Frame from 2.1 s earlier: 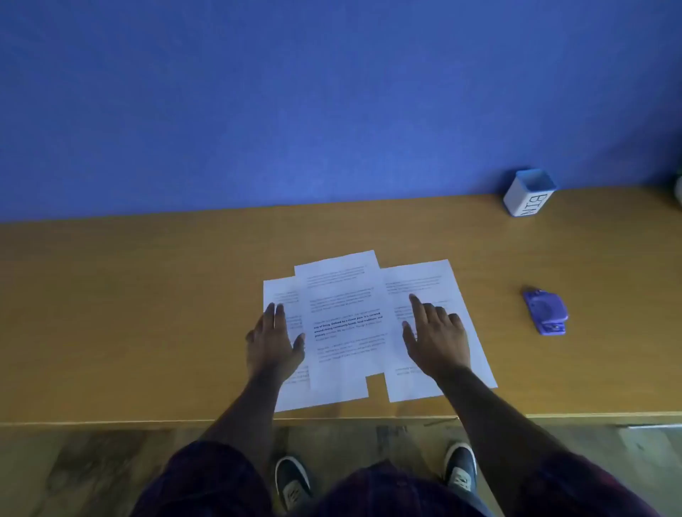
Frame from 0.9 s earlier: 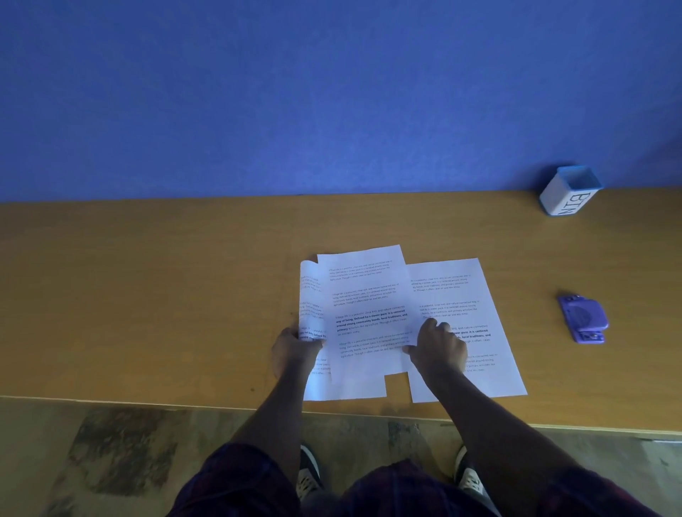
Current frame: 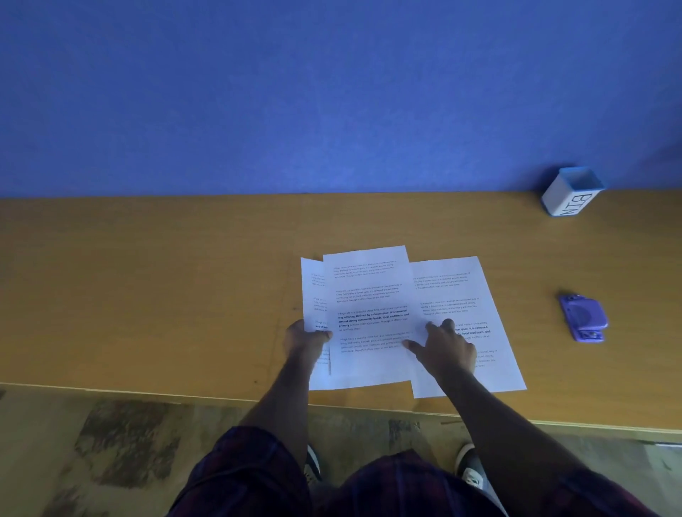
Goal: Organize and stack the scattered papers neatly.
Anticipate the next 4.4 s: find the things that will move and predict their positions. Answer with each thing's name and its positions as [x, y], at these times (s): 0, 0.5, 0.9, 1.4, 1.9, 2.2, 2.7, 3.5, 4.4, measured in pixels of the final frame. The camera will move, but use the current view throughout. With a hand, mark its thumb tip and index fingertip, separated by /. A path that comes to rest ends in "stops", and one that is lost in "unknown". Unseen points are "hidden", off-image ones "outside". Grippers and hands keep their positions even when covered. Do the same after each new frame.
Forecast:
stack of printed white paper sheets: [377, 318] [385, 326] [387, 326] [386, 323] [383, 322] [383, 323] [384, 321] [391, 331] [394, 323]
left hand: [332, 337]/[322, 326] [332, 342]/[320, 331] [330, 332]/[319, 331] [325, 337]/[323, 330] [306, 322]/[298, 316] [299, 336]/[312, 315] [301, 337]/[305, 324] [315, 336]/[312, 328] [347, 323]/[337, 319]
right hand: [404, 339]/[430, 327] [457, 341]/[507, 335] [453, 342]/[498, 334] [453, 340]/[478, 326] [465, 321]/[493, 319] [483, 330]/[483, 321] [491, 336]/[489, 325] [464, 327]/[471, 323] [440, 325]/[453, 324]

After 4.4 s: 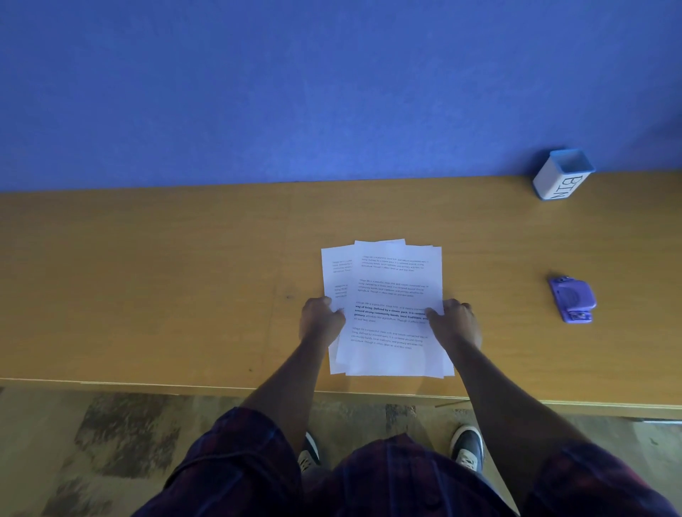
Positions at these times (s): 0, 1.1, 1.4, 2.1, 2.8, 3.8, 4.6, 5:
stack of printed white paper sheets: [387, 309] [379, 253] [381, 262] [385, 225] [370, 238] [384, 258] [390, 271] [374, 258]
left hand: [340, 310]/[330, 306] [358, 261]/[352, 243] [361, 269]/[355, 247] [365, 239]/[360, 227] [369, 271]/[366, 258] [335, 274]/[329, 255] [340, 277]/[337, 271] [337, 278]/[334, 274]
right hand: [431, 310]/[445, 308] [399, 274]/[400, 261] [403, 273]/[405, 258] [416, 231]/[423, 215] [409, 270]/[408, 255] [432, 267]/[435, 251] [438, 285]/[441, 275] [422, 283]/[446, 277]

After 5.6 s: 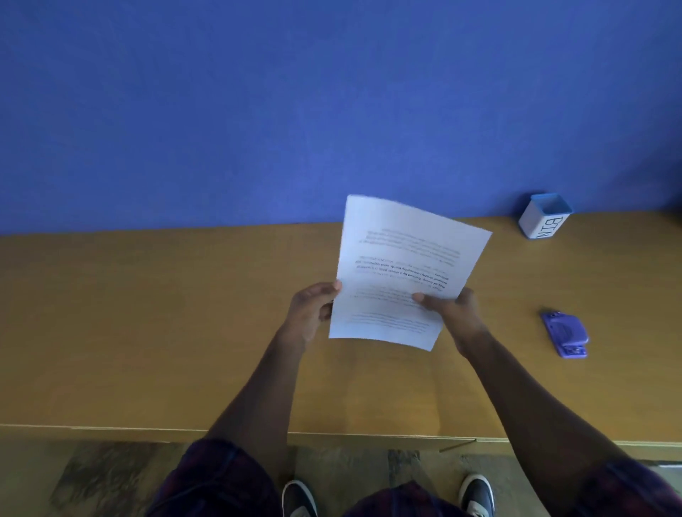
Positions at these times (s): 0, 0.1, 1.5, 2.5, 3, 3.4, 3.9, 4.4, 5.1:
stack of printed white paper sheets: [399, 272] [390, 283] [363, 274] [391, 317] [390, 310] [383, 332] [377, 305] [381, 342] [386, 345]
left hand: [345, 285]/[347, 291] [363, 293]/[359, 287] [359, 301]/[355, 290] [338, 317]/[337, 310] [333, 324]/[332, 318] [339, 326]/[335, 321] [345, 344]/[339, 345] [333, 364]/[336, 363] [343, 367]/[336, 364]
right hand: [415, 299]/[419, 283] [411, 303]/[412, 290] [419, 313]/[437, 302] [434, 323]/[436, 317] [443, 325]/[443, 320] [443, 326]/[468, 305] [408, 341]/[409, 333] [420, 353]/[418, 348] [424, 372]/[431, 340]

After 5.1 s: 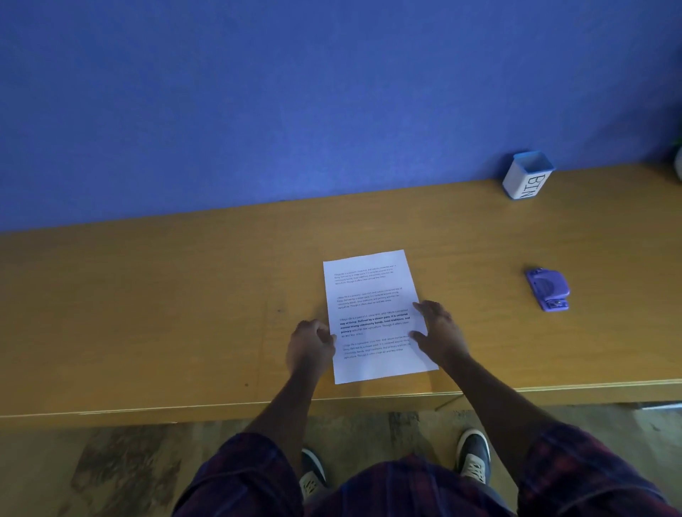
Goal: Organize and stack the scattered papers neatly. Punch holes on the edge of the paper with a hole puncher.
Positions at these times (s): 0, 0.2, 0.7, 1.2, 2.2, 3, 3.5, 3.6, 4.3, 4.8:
purple hole puncher: [548, 289] [548, 289] [548, 289] [548, 289] [548, 289] [548, 289] [549, 285] [549, 285] [495, 295] [441, 301]
left hand: [334, 336]/[327, 334] [352, 347]/[329, 313] [353, 354]/[331, 309] [352, 356]/[333, 311] [447, 308]/[444, 291] [522, 300]/[527, 262] [529, 310]/[526, 264] [529, 307]/[527, 266] [475, 290]/[482, 282] [408, 294]/[408, 287]
right hand: [413, 335]/[418, 305] [404, 340]/[409, 309] [396, 344]/[407, 314] [396, 344]/[406, 313] [501, 323]/[496, 322] [557, 296]/[575, 289] [556, 286]/[563, 288] [556, 287]/[563, 288] [500, 299]/[504, 302] [442, 305]/[451, 310]

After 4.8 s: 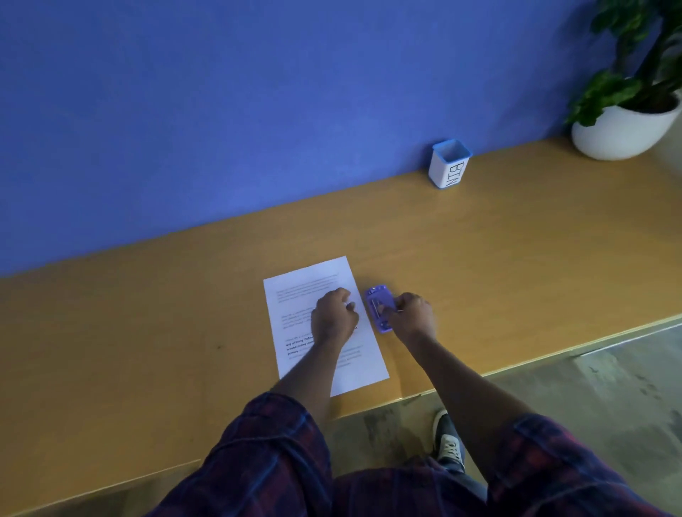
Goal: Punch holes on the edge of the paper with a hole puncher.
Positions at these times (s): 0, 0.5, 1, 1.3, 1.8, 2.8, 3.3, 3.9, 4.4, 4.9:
left hand: [349, 306]/[350, 297] [311, 339]/[271, 332] [308, 341]/[268, 326] [315, 340]/[270, 333] [300, 337]/[287, 327] [292, 340]/[286, 332] [292, 339]/[286, 333] [293, 342]/[289, 331] [293, 343]/[290, 331] [305, 338]/[302, 329]
right hand: [385, 310]/[394, 314] [381, 309]/[391, 315] [389, 300]/[396, 291] [356, 331]/[352, 325] [356, 343]/[350, 332] [395, 305]/[384, 305] [391, 304]/[379, 307] [388, 302]/[379, 296] [388, 300]/[384, 291] [387, 302]/[380, 302]

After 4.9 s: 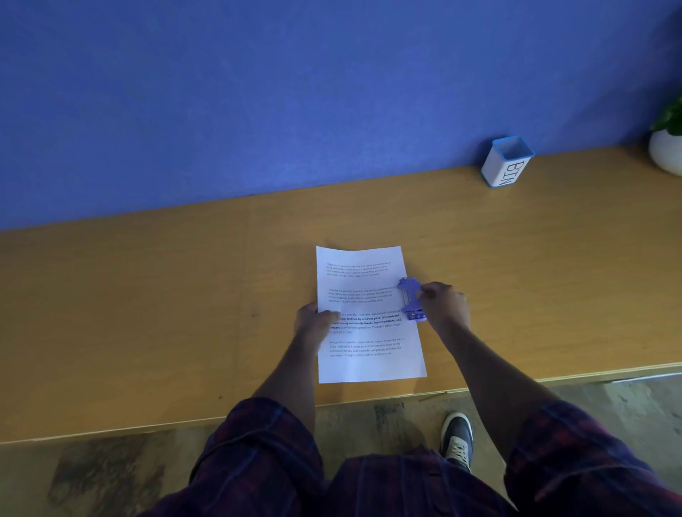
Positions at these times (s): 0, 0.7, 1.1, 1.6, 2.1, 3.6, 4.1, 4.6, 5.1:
stack of printed white paper sheets: [367, 311] [367, 310] [367, 309] [365, 307] [366, 308] [365, 305] [365, 306] [356, 298] [341, 300]
purple hole puncher: [413, 300] [413, 300] [412, 300] [411, 299] [411, 299] [412, 300] [411, 299] [413, 301] [483, 285]
left hand: [339, 318]/[336, 309] [337, 313]/[334, 305] [340, 305]/[336, 300] [330, 306]/[330, 299] [330, 307]/[328, 302] [331, 305]/[330, 298] [330, 306]/[330, 297] [311, 306]/[313, 304] [296, 311]/[298, 307]
right hand: [426, 295]/[418, 294] [421, 295]/[417, 293] [420, 296]/[420, 303] [420, 295]/[420, 299] [421, 296]/[423, 301] [418, 302]/[441, 297] [414, 297]/[430, 297] [422, 295]/[419, 292] [501, 279]/[494, 271]

